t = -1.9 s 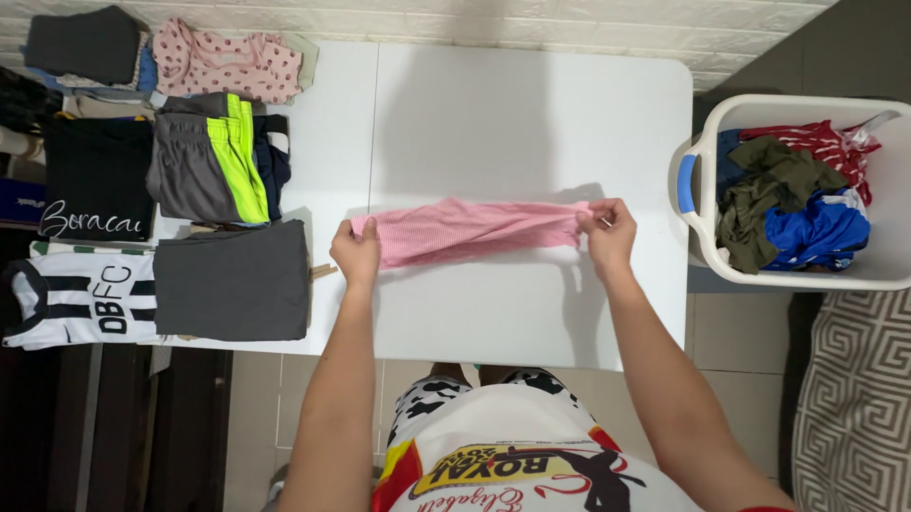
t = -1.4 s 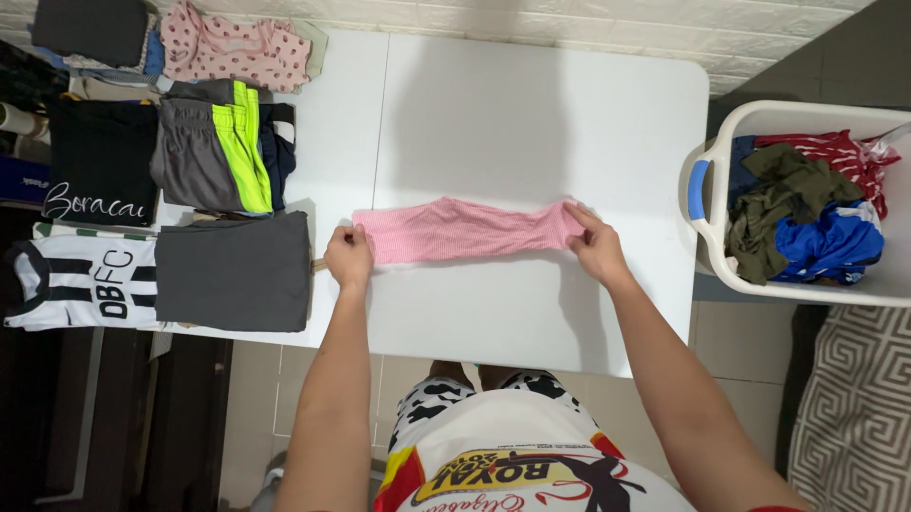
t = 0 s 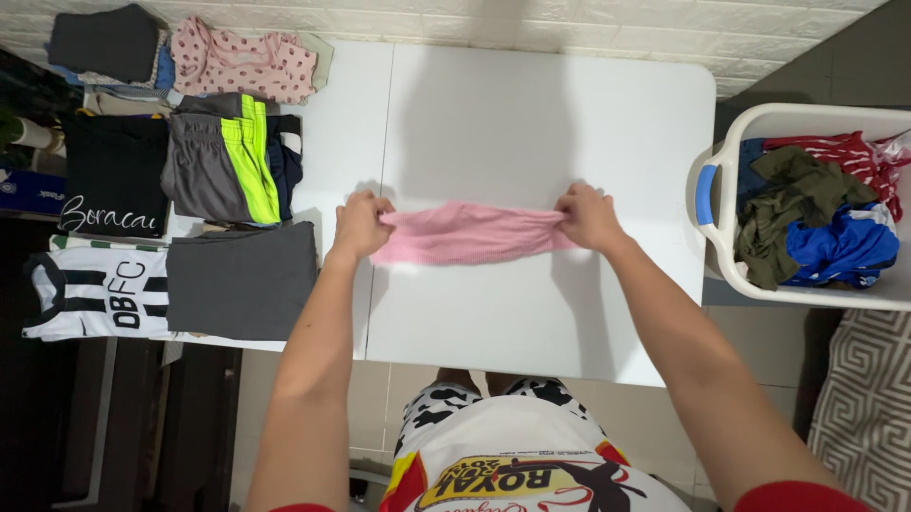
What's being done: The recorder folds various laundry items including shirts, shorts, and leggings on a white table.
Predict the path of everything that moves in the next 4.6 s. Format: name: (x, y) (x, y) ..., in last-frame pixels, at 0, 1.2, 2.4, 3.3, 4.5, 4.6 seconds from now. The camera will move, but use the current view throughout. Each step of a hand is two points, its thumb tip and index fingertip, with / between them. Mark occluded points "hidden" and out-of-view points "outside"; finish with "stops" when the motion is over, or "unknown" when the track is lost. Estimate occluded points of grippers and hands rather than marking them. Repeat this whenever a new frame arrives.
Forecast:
pink ribbed leggings: (474, 233) (497, 245) (500, 245) (493, 243) (502, 226) (504, 229)
left hand: (390, 229)/(392, 216) (436, 261)/(440, 239) (441, 279)/(427, 221) (447, 246)/(441, 212) (381, 262)/(401, 246) (376, 262)/(388, 246)
right hand: (566, 223)/(560, 218) (595, 239)/(603, 244) (601, 255)/(593, 213) (521, 257)/(532, 220) (635, 257)/(609, 240) (637, 264)/(617, 241)

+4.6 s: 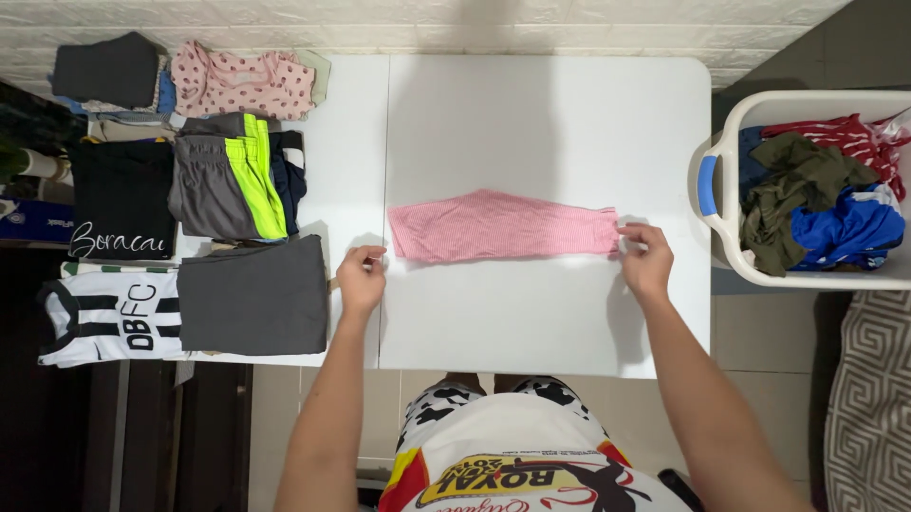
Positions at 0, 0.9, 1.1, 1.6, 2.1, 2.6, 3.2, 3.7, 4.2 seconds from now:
pink ribbed leggings: (501, 228) (501, 219) (498, 221) (494, 218) (493, 218) (458, 216) (461, 217) (465, 220) (496, 232)
left hand: (375, 267)/(386, 250) (389, 219)/(385, 218) (392, 225)/(384, 224) (446, 216)/(435, 183) (387, 229)/(382, 210) (468, 224)/(462, 215) (479, 227)/(473, 214) (508, 255)/(492, 204) (571, 230)/(549, 229)
right hand: (636, 256)/(615, 235) (557, 268)/(565, 234) (556, 270)/(562, 233) (533, 233)/(542, 202) (587, 233)/(614, 232) (483, 251)/(490, 229) (518, 249)/(522, 222) (524, 236)/(539, 211) (554, 233)/(561, 229)

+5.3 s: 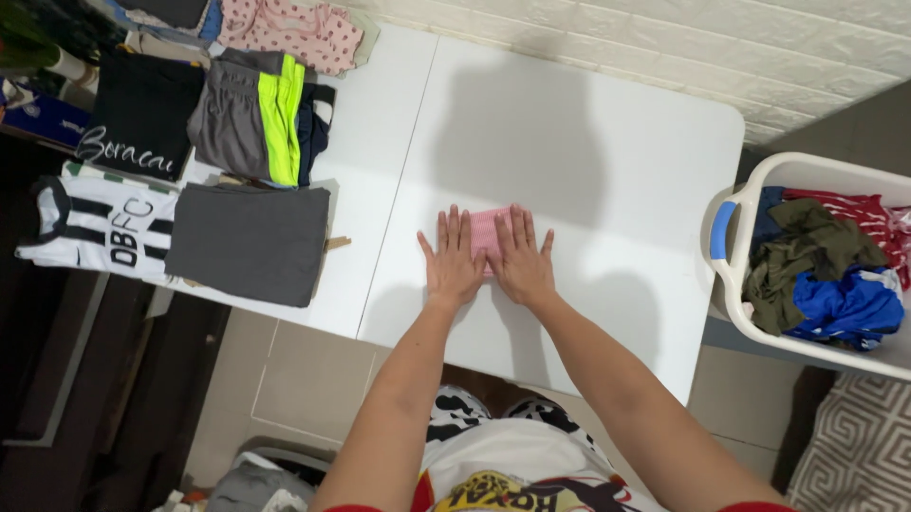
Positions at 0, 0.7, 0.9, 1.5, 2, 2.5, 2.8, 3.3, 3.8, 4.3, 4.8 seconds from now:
pink ribbed leggings: (485, 238) (475, 216) (426, 172) outside outside outside outside stops
olive green t-shirt: (801, 253) (801, 253) (801, 253) (801, 253) (801, 253) (801, 253) (801, 253) (801, 253) (801, 253) (800, 254) (591, 240)
left hand: (482, 251)/(463, 212) (435, 213)/(433, 209) (345, 156)/(362, 145) outside outside outside outside (362, 143)/(373, 142) (639, 272)/(651, 279) (721, 277)/(744, 237) (555, 220)/(567, 197)
right hand: (487, 253)/(501, 216) (476, 210)/(482, 199) (408, 155)/(408, 142) outside outside outside outside (463, 152)/(460, 142) (745, 274)/(751, 265) (778, 259)/(776, 244) (680, 252)/(686, 194)

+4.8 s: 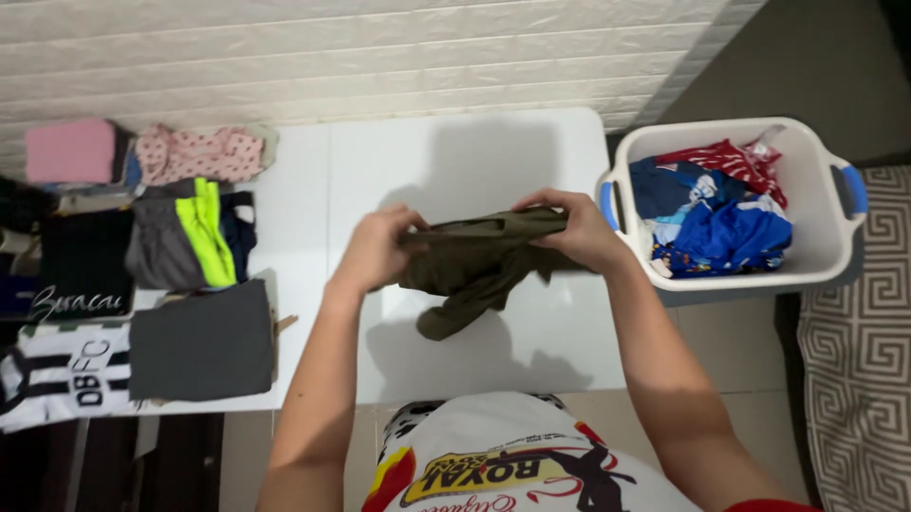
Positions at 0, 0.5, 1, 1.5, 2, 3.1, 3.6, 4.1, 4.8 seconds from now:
olive green t-shirt: (477, 259) (449, 240) (532, 245) (378, 244) (405, 233) (417, 244) (393, 236) (415, 275) (418, 271)
left hand: (426, 255)/(426, 233) (346, 216)/(351, 234) (436, 338)/(450, 308) (296, 304)/(283, 287) (365, 343)/(361, 314) (234, 222)/(231, 214) (259, 218)/(257, 219) (306, 259)/(295, 262) (302, 269)/(293, 270)
right hand: (532, 246)/(517, 200) (526, 190)/(530, 214) (622, 150)/(614, 140) (318, 177)/(302, 130) (453, 315)/(448, 289) (526, 210)/(525, 209) (542, 236)/(532, 234) (543, 268)/(539, 266) (494, 254)/(501, 255)

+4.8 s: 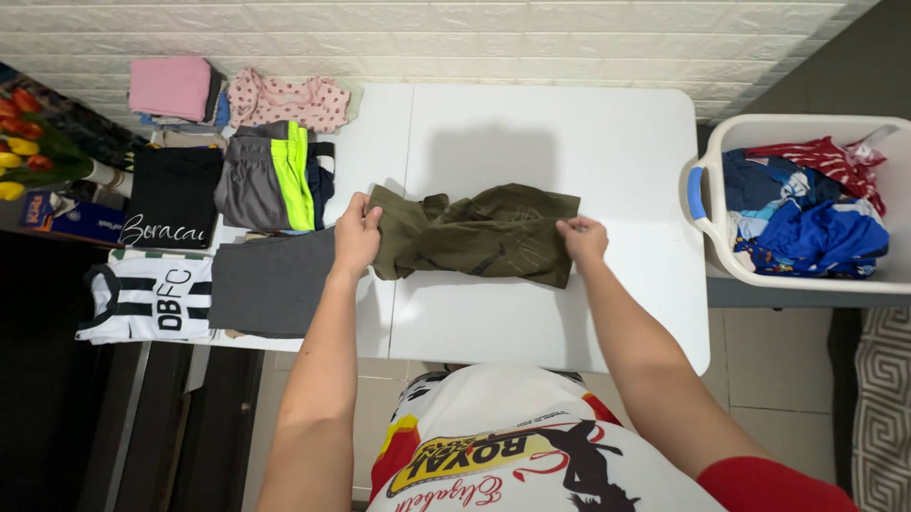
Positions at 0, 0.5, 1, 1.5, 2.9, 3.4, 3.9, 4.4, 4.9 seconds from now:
olive green t-shirt: (477, 235) (484, 107) (498, 176) (495, 206) (494, 191) (496, 202) (498, 220) (498, 198) (501, 208)
left hand: (378, 208)/(370, 208) (313, 4)/(306, 3) (406, 267)/(412, 258) (405, 247)/(418, 234) (468, 196)/(457, 164) (417, 307)/(409, 264) (419, 302)/(422, 296) (395, 225)/(387, 230) (395, 259)/(387, 250)
right hand: (559, 225)/(566, 228) (687, 37)/(698, 41) (621, 244)/(623, 238) (607, 276)/(598, 257) (526, 182)/(547, 153) (591, 279)/(601, 244) (609, 296)/(608, 288) (598, 228)/(598, 224) (606, 253)/(608, 249)

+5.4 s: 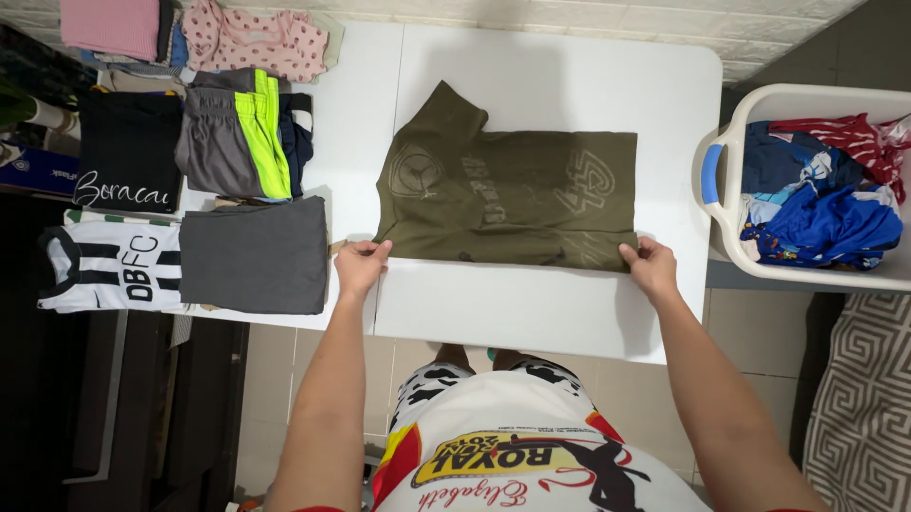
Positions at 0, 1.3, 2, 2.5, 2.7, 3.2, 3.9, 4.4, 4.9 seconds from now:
olive green t-shirt: (505, 195) (502, 179) (501, 186) (504, 191) (503, 188) (508, 184) (513, 184) (512, 216) (509, 219)
left hand: (388, 244)/(383, 252) (413, 205)/(420, 200) (432, 238)/(435, 219) (428, 245)/(419, 222) (449, 245)/(445, 216) (412, 142)/(403, 116) (430, 104)/(426, 94) (397, 219)/(396, 216) (395, 181)/(387, 176)
right hand: (621, 249)/(623, 251) (481, 207)/(482, 200) (465, 235)/(465, 213) (482, 247)/(487, 222) (457, 257)/(461, 216) (605, 159)/(604, 140) (632, 137)/(639, 132) (624, 206)/(629, 212) (617, 212)/(623, 172)

